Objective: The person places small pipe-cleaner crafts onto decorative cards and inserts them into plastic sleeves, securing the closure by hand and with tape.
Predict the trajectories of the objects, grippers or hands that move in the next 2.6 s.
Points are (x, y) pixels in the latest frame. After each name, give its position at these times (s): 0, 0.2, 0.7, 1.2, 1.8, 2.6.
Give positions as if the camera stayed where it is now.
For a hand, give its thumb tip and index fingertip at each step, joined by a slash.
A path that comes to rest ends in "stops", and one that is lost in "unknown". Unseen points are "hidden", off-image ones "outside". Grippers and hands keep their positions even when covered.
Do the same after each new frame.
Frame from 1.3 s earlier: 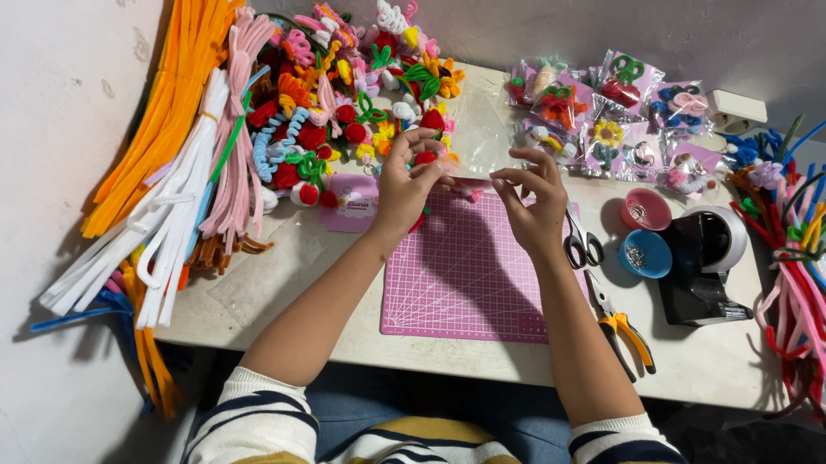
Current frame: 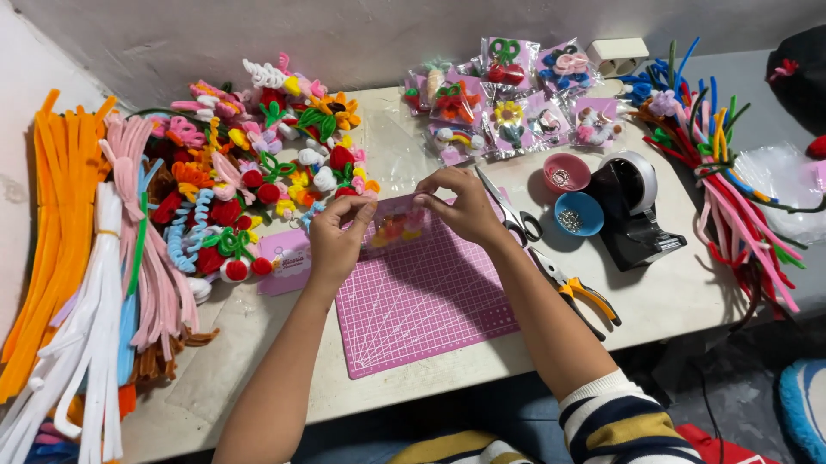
clear plastic sleeve with pink card and pipe-cleaner craft: (398, 223) (395, 227) (399, 218) (392, 207) (401, 219) (398, 219)
left hand: (376, 205)/(376, 204) (371, 200)/(378, 204) (418, 232)/(399, 193) (376, 214)/(379, 187) (379, 218)/(384, 190) (389, 220)/(390, 206)
right hand: (415, 198)/(415, 193) (416, 195)/(419, 194) (396, 215)/(398, 210) (399, 209)/(392, 212) (414, 206)/(417, 204) (410, 200)/(409, 200)

